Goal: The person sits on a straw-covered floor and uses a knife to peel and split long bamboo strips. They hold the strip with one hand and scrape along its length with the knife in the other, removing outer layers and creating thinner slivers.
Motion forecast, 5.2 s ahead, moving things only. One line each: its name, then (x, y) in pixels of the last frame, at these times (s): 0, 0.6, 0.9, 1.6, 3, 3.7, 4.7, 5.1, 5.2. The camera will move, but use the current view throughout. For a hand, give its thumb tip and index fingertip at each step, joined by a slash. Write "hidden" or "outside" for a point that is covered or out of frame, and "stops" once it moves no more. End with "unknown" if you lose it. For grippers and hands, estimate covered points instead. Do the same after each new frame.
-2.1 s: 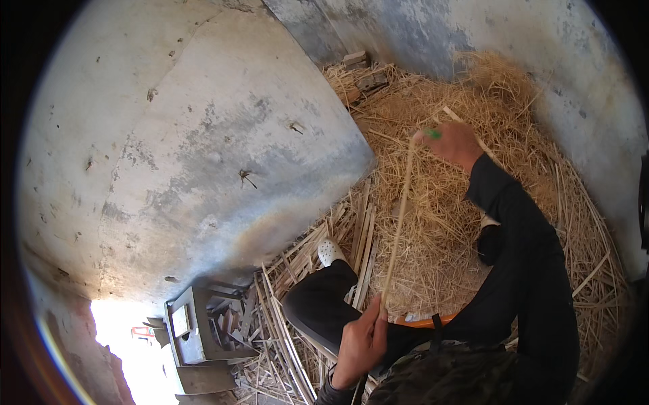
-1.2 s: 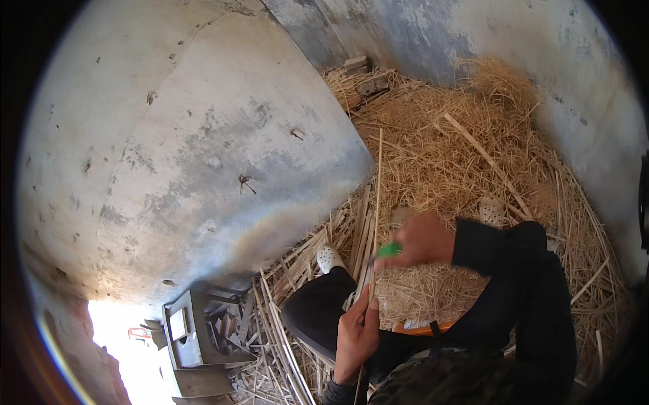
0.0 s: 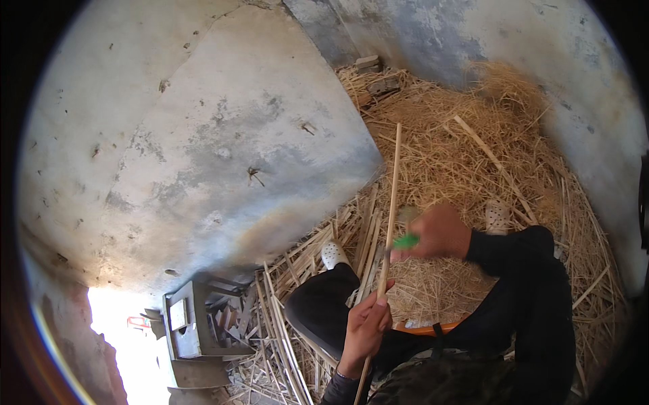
green utility knife: (405, 242) (405, 250) (405, 245) (406, 251) (400, 255) (409, 216) (416, 195) (414, 200) (403, 235)
left hand: (384, 298)/(393, 283) (393, 292)/(391, 274) (390, 298)/(387, 281) (382, 296)/(398, 284) (382, 298)/(394, 286) (382, 299)/(390, 285) (385, 306)/(382, 289) stops
right hand: (404, 247)/(427, 228) (399, 255)/(426, 234) (396, 242)/(429, 230) (401, 244)/(419, 231) (393, 267)/(423, 242) (391, 250)/(421, 232) (401, 203)/(425, 204) (398, 245)/(426, 232) (397, 241)/(427, 226)

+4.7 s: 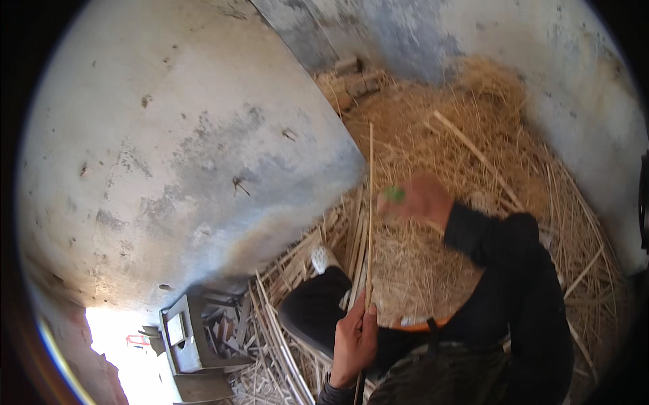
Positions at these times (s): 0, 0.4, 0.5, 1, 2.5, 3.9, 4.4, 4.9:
long bamboo strip: (370, 233) (375, 236) (372, 231) (390, 238) (373, 240) (369, 235) stops
green utility knife: (393, 193) (392, 199) (385, 234) (415, 149) (390, 221) (384, 228) (385, 221) (389, 253)
left hand: (373, 306)/(368, 289) (374, 312)/(371, 295) (372, 310)/(370, 292) (380, 319)/(380, 301) (366, 301)/(387, 291) (369, 303)/(384, 291) (371, 304)/(384, 291) (364, 310)/(383, 297)
right hand: (379, 203)/(404, 202) (379, 245)/(408, 230) (379, 241)/(408, 224) (393, 170)/(425, 173) (379, 257)/(411, 235) (374, 252)/(403, 232) (373, 246)/(402, 225) (382, 261)/(410, 240)

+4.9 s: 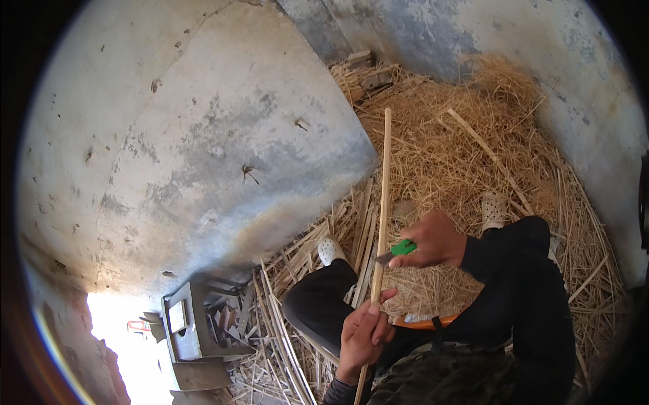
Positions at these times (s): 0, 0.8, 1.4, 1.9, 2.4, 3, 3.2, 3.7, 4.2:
long bamboo strip: (383, 228) (381, 231) (411, 238) (385, 222) (378, 223) (380, 217) (407, 229) (386, 221) (382, 226)
green utility knife: (402, 248) (401, 218) (442, 128) (402, 232) (395, 247) (399, 221) (431, 145) (401, 229) (399, 223)
left hand: (374, 304)/(393, 292) (375, 300)/(395, 288) (392, 321)/(412, 312) (377, 301)/(376, 278) (377, 305)/(369, 282) (383, 296)/(373, 272) (388, 314)/(381, 290) (383, 304)/(372, 280) (385, 307)/(375, 283)
right hand: (394, 256)/(423, 236) (392, 245)/(421, 226) (429, 132)/(452, 146) (395, 237)/(419, 219) (388, 249)/(416, 227) (390, 239)/(420, 213) (410, 174)/(436, 178) (392, 228)/(423, 215) (390, 244)/(416, 228)

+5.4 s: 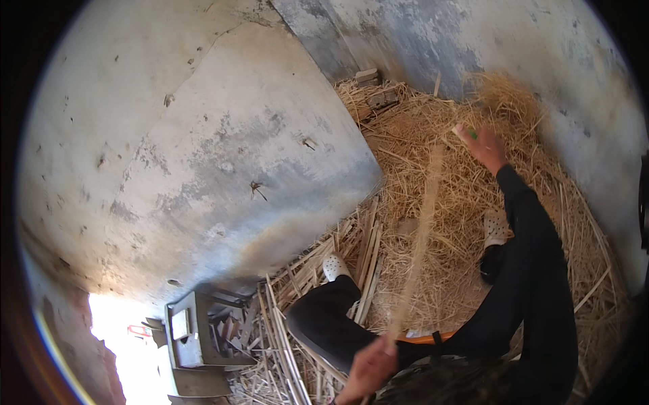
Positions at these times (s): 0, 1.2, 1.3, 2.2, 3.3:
long bamboo strip: (419, 255) (384, 246) (383, 246) (376, 243) (389, 245)
green utility knife: (472, 135) (405, 243) (405, 243) (398, 252) (400, 265)
left hand: (391, 346)/(396, 325) (377, 302)/(387, 311) (377, 302)/(386, 311) (370, 295)/(382, 306) (380, 301)/(390, 314)
right hand: (454, 131)/(476, 151) (395, 270)/(423, 252) (395, 268)/(424, 250) (390, 275)/(417, 249) (393, 270)/(419, 246)

